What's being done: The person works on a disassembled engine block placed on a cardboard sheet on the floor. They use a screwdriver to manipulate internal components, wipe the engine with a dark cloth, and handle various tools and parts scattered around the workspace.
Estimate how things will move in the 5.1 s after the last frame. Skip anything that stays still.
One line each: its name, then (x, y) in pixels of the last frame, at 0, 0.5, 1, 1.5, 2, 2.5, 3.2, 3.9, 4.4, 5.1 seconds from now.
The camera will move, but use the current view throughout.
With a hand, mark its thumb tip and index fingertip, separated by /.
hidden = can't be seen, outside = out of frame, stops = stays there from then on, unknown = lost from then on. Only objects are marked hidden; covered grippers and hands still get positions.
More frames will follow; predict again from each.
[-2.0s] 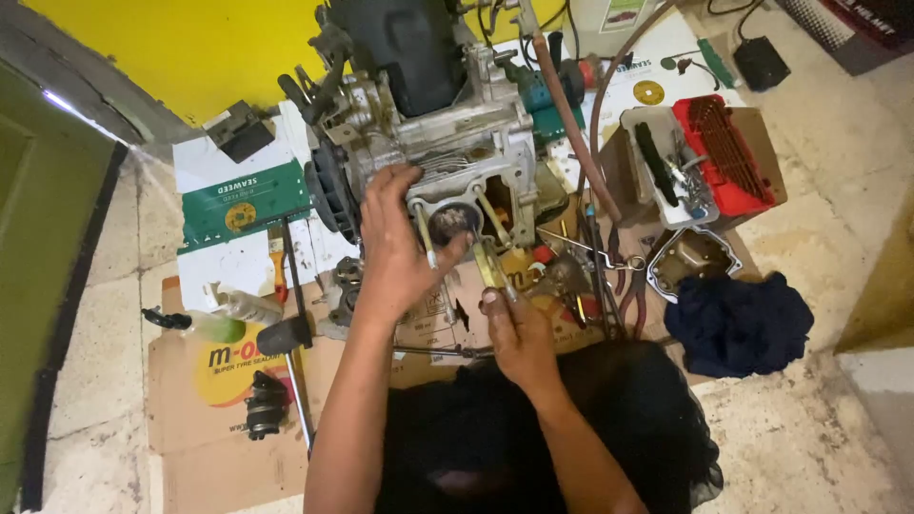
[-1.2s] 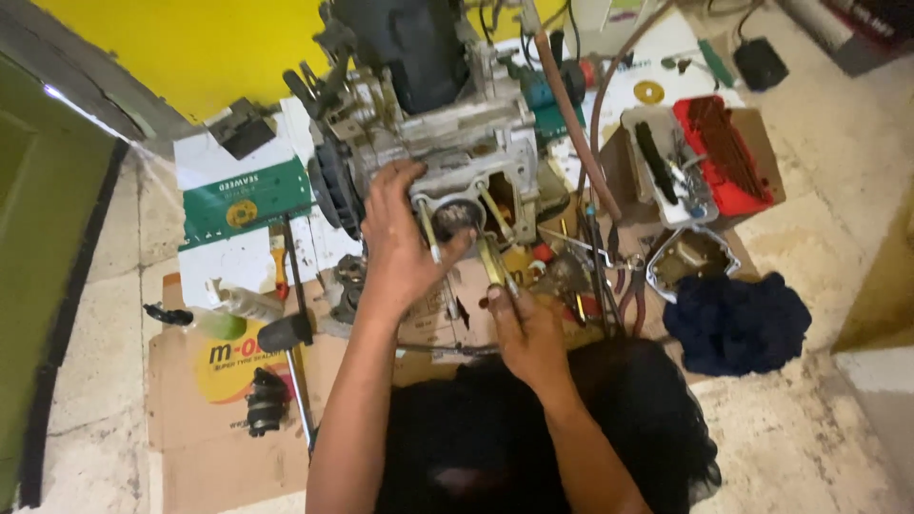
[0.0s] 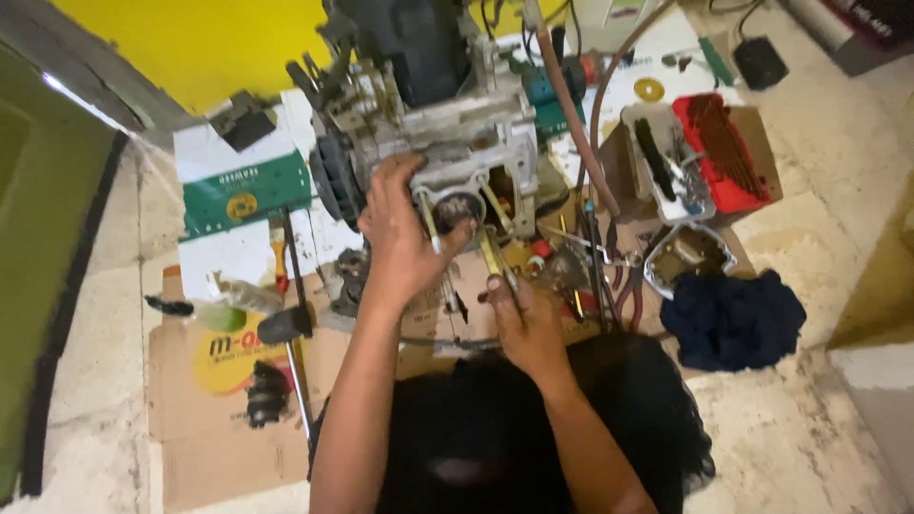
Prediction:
yellow utility knife: (493, 260) (490, 256) (487, 257) (483, 248) (481, 247) (479, 254) (478, 270) (477, 265) (477, 265) (495, 315)
right hand: (489, 283)/(490, 311) (495, 281)/(492, 307) (491, 287)/(489, 304) (487, 275)/(482, 303) (487, 274)/(484, 302) (482, 274)/(470, 298) (482, 287)/(474, 312) (480, 287)/(467, 313) (481, 285)/(470, 315) (503, 324)/(512, 348)

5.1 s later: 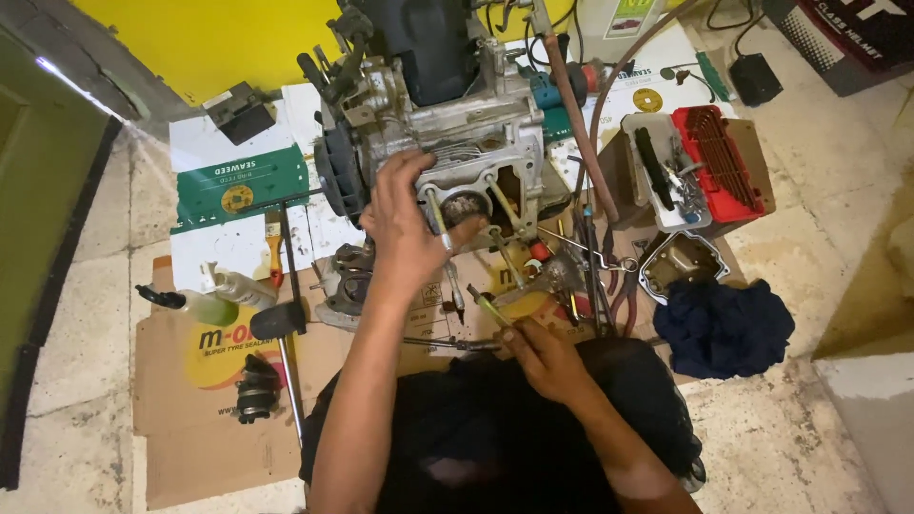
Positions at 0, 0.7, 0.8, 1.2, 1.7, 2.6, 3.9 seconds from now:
yellow utility knife: (496, 314) (518, 327) (517, 328) (512, 328) (512, 319) hidden hidden
paintbrush with pale handle: (543, 281) (543, 281) (543, 281) (543, 281) (541, 289) (486, 290) (482, 322)
left hand: (480, 228)/(430, 158) (429, 235)/(426, 156) (427, 221)/(422, 156) (418, 219)/(423, 158) (415, 218)/(423, 158) (406, 207)/(419, 161) (404, 211)/(420, 163)
right hand: (504, 324)/(512, 347) (533, 338)/(544, 370) (531, 340)/(542, 372) (527, 341)/(528, 341) (541, 287)/(532, 272) (507, 296)/(481, 254) (503, 324)/(484, 284)

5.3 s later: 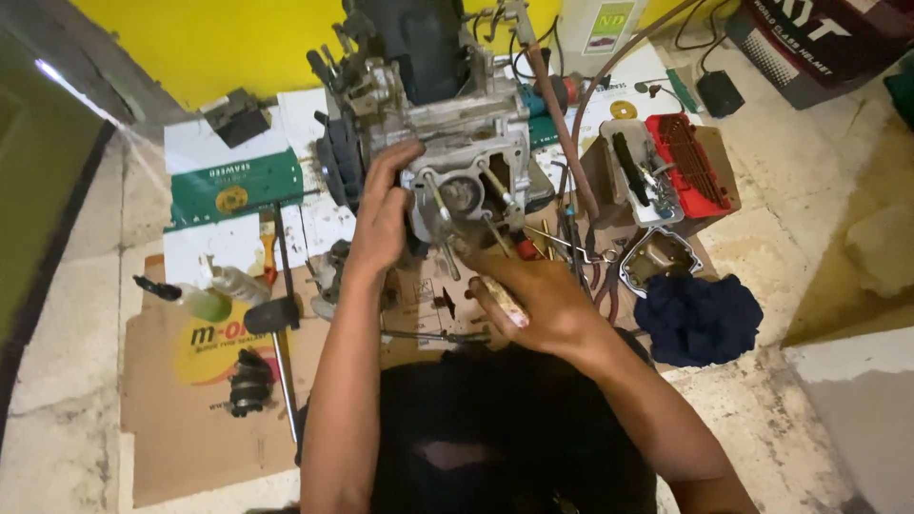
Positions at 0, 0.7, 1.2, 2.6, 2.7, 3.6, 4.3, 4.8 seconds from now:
paintbrush with pale handle: (476, 271) (451, 239) (483, 308) (542, 310) (559, 293) (520, 314) (520, 322) (490, 146)
left hand: (395, 181)/(417, 143) (393, 175)/(416, 142) (395, 172)/(415, 141) (408, 261)/(384, 234) (435, 270)/(403, 252) (470, 290)/(445, 259) (475, 303)/(462, 280) (481, 313)/(471, 297)
right hand: (475, 297)/(463, 274) (453, 265)/(438, 244) (485, 318)/(478, 302) (529, 302)/(529, 298) (541, 295)/(539, 301) (512, 309)/(511, 313) (510, 322)/(508, 322) (466, 164)/(478, 150)

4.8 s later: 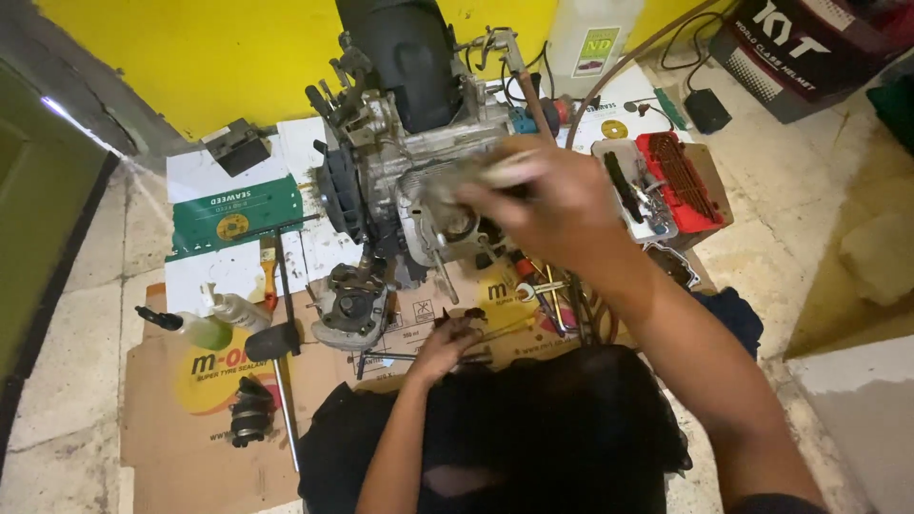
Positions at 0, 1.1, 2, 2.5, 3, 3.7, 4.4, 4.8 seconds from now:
paintbrush with pale handle: (483, 177) (596, 128) (550, 291) (550, 291) (550, 291) hidden hidden hidden
dark blue cloth: (731, 320) (731, 320) (695, 326) (710, 330) (583, 231) (526, 253) (524, 249) (535, 230)
left hand: (479, 333)/(469, 317) (485, 344)/(471, 332) (479, 323)/(461, 312) (470, 329)/(464, 324) (471, 328)/(468, 322) stops
right hand: (460, 193)/(472, 179) (591, 118)/(600, 125) (675, 273)/(691, 278) (772, 300)/(776, 303) (592, 188)/(598, 186) (480, 187)/(465, 187) (476, 189)/(483, 180) (508, 169)/(515, 153)

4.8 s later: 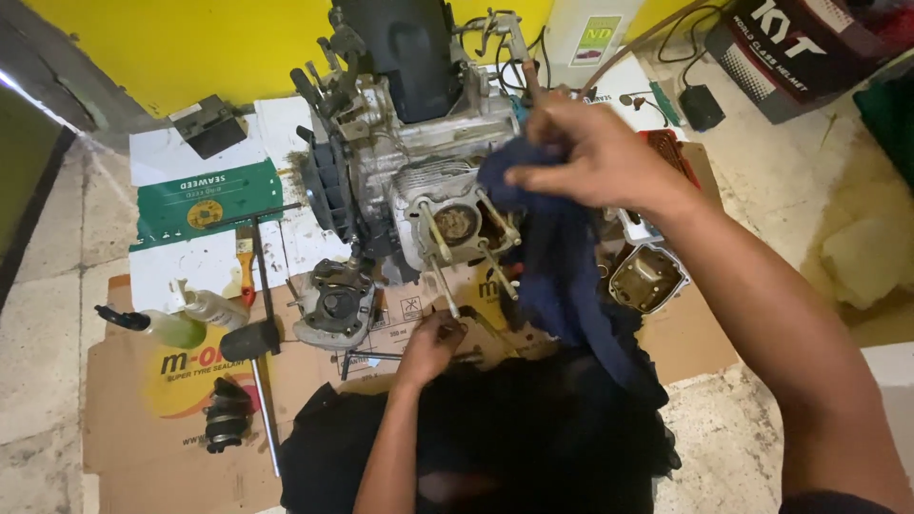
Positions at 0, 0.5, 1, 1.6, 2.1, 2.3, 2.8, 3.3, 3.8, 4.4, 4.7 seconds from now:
dark blue cloth: (560, 257) (555, 300) (555, 301) (551, 298) (549, 298) (555, 305) (565, 306) (560, 309) (564, 312) (569, 313) (566, 287)
right hand: (520, 176)/(528, 159) (512, 201)/(485, 186) (460, 193)/(454, 192) (465, 201)/(452, 196) (453, 221)/(451, 204) (456, 207)/(464, 209) (453, 201)/(453, 211) (477, 192)/(482, 197) (435, 194)/(445, 196) (472, 193)/(483, 199) (574, 175)/(552, 177)

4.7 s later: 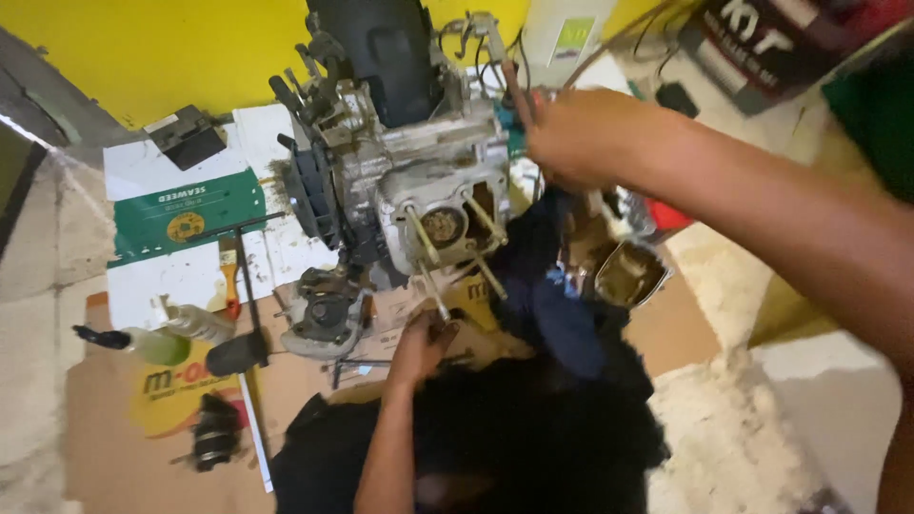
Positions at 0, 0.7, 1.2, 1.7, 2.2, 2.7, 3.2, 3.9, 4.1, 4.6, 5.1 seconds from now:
yellow utility knife: (483, 328) (483, 328) (485, 322) (511, 324) (572, 310) (681, 315) (602, 302) (578, 353) (572, 366) (574, 370) (576, 374)
dark blue cloth: (554, 278) (618, 302) (650, 314) (650, 314) (650, 314) (640, 308) (530, 338) (551, 329) (549, 331) (552, 330) (549, 340)
left hand: (455, 323)/(453, 319) (444, 312)/(436, 302) (429, 320)/(422, 315) (428, 323)/(412, 289) (447, 321)/(440, 316) (483, 336)/(477, 320) (527, 341)/(529, 313) (517, 307)/(517, 297) (502, 297)/(505, 308) (517, 308)/(510, 302) (502, 304)/(506, 308)

